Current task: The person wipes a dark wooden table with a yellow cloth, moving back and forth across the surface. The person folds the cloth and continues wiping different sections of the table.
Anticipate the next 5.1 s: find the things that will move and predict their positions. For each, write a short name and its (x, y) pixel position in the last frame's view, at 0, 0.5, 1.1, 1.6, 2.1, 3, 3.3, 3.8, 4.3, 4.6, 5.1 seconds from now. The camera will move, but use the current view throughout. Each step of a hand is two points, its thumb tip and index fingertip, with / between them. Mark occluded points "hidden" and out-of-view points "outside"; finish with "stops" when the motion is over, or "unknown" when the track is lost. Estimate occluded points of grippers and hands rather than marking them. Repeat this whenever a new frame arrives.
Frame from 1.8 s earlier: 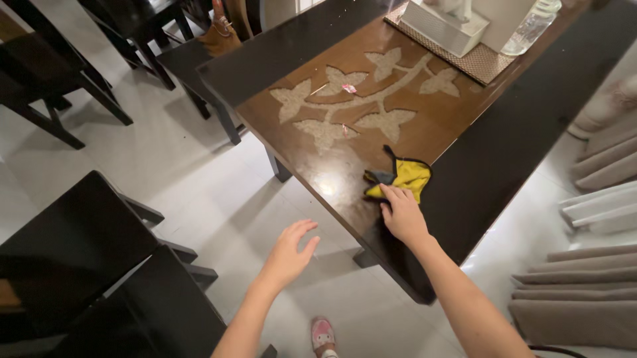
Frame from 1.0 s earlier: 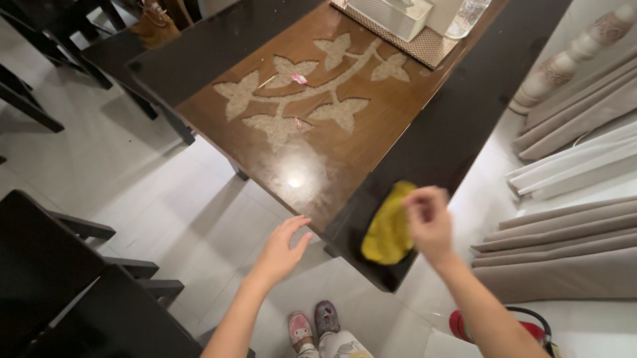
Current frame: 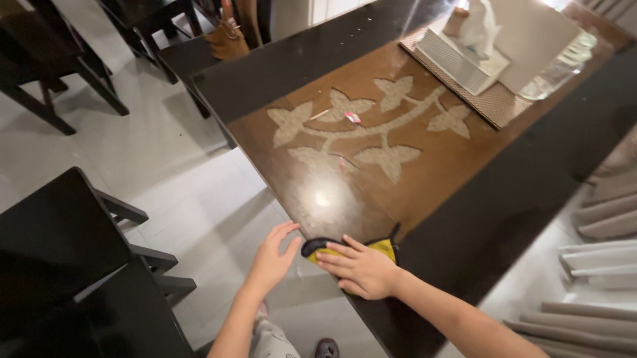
yellow cloth with black trim: (353, 255) (297, 178) (261, 126) (246, 94) (233, 82) (256, 89) (288, 122) (350, 213) (386, 281) (380, 281) (317, 148)
wooden toothpick: (318, 115) (318, 115) (318, 115) (318, 115) (318, 115) (318, 115) (318, 115) (355, 173) (395, 237) (422, 279) (418, 278)
small pale pink wrapper scrap: (344, 164) (344, 164) (344, 164) (344, 164) (344, 164) (344, 164) (344, 164) (379, 174) (375, 166) stops
left hand: (298, 239)/(297, 226) (243, 179)/(246, 169) (197, 139)/(201, 132) (194, 108)/(198, 103) (202, 80)/(206, 74) (220, 63)/(227, 62) (239, 79)/(246, 79) (271, 120)/(278, 117) (287, 148)/(293, 144) (279, 126)/(286, 118) (270, 104)/(279, 97)
right hand: (342, 285)/(321, 263) (283, 198)/(269, 178) (247, 144)/(235, 124) (232, 112)/(220, 93) (215, 94)/(211, 76) (243, 76)/(262, 66) (277, 108)/(296, 100) (343, 194)/(366, 191) (381, 256)/(408, 259) (382, 249)/(407, 265) (307, 129)/(331, 129)

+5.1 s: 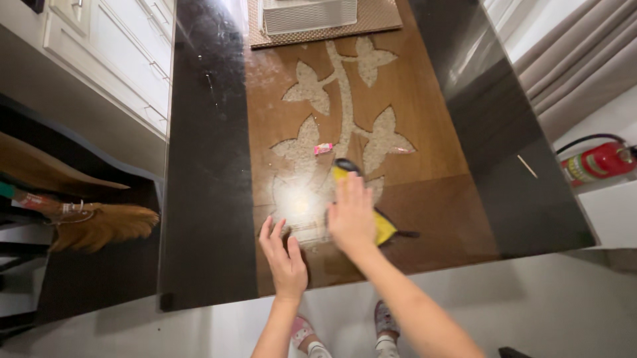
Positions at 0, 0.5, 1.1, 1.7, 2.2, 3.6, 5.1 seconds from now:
yellow cloth with black trim: (359, 205) (331, 242) (493, 224) (527, 220) (368, 247) (485, 212) (416, 260)
left hand: (291, 238)/(284, 221) (301, 237)/(286, 217) (307, 239)/(290, 222) (308, 236)/(293, 220) (301, 238)/(289, 219) (303, 238)/(291, 219) (293, 243)/(288, 225)
right hand: (329, 206)/(344, 179) (309, 255)/(309, 224) (465, 225)/(472, 198) (498, 201)/(518, 186) (343, 252)/(346, 228) (451, 195)/(477, 177) (418, 285)/(412, 261)

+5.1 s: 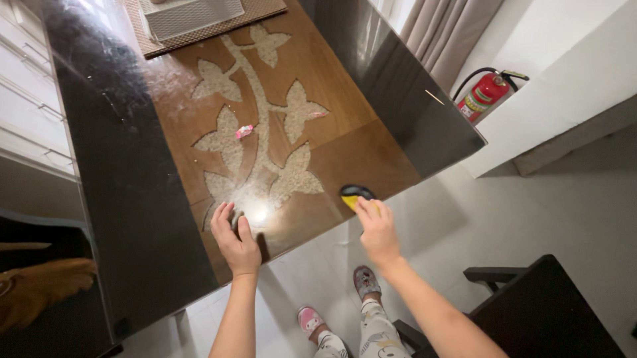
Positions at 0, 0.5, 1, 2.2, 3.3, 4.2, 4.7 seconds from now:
yellow cloth with black trim: (360, 202) (369, 198) (377, 198) (377, 189) (349, 188) (444, 142) (354, 170)
left hand: (242, 219)/(233, 205) (247, 218)/(235, 205) (246, 218)/(235, 205) (248, 217)/(235, 204) (249, 206)/(233, 197) (326, 163)/(311, 154) (327, 166)/(308, 157)
right hand: (368, 223)/(357, 204) (373, 218)/(365, 202) (385, 216)/(375, 201) (385, 198)/(375, 186) (344, 199)/(337, 171) (425, 130)/(436, 108) (337, 180)/(323, 164)

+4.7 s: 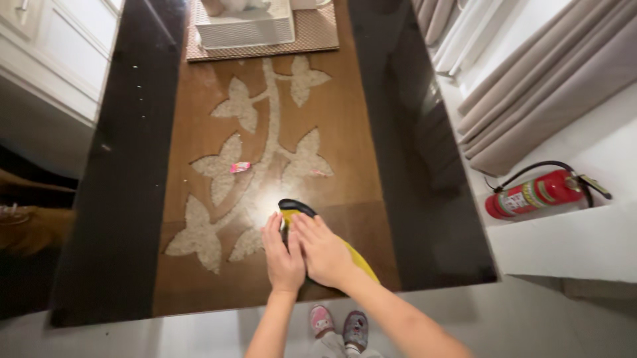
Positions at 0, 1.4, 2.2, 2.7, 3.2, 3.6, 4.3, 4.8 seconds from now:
yellow cloth with black trim: (323, 245) (458, 241) (325, 242) (411, 234) (465, 239) (451, 226) (337, 173) (399, 148)
left hand: (293, 232)/(279, 215) (300, 230)/(279, 208) (284, 232)/(277, 213) (287, 233)/(279, 215) (276, 224)/(272, 212) (286, 211)/(274, 197) (315, 163)/(302, 149) (360, 149)/(347, 137)
right hand: (300, 250)/(293, 226) (456, 210)/(476, 196) (299, 248)/(305, 220) (400, 220)/(409, 197) (451, 222)/(470, 203) (439, 192)/(466, 179) (314, 180)/(310, 153) (385, 139)/(391, 116)

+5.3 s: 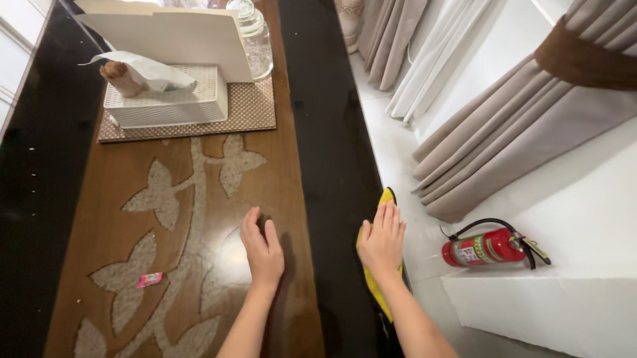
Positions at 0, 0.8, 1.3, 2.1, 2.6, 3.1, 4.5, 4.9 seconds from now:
yellow cloth with black trim: (380, 253) (268, 216) (278, 178) (367, 205) (368, 264) (375, 309) outside outside
left hand: (270, 225)/(257, 211) (259, 226)/(240, 210) (261, 224)/(240, 208) (261, 223)/(243, 208) (264, 225)/(244, 209) (267, 245)/(255, 225) outside/(363, 352) outside
right hand: (366, 222)/(385, 203) (244, 228)/(231, 201) (261, 174)/(263, 150) (357, 178)/(376, 163) (370, 224)/(392, 216) (386, 267)/(414, 265) outside outside

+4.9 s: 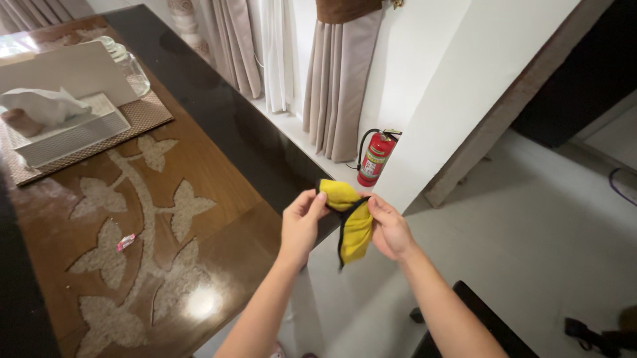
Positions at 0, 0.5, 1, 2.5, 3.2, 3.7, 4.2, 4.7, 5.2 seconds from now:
yellow cloth with black trim: (349, 217) (300, 242) (247, 322) outside outside (142, 356) (203, 318) (256, 268) outside
left hand: (323, 195)/(330, 194) (304, 214)/(306, 218) (221, 351)/(224, 335) outside outside outside outside outside outside
right hand: (373, 199)/(356, 195) (315, 223)/(308, 175) (235, 269)/(233, 264) (143, 352)/(141, 351) (134, 356)/(165, 327) (115, 352)/(146, 316) (172, 323)/(194, 282) (224, 269)/(246, 237) outside

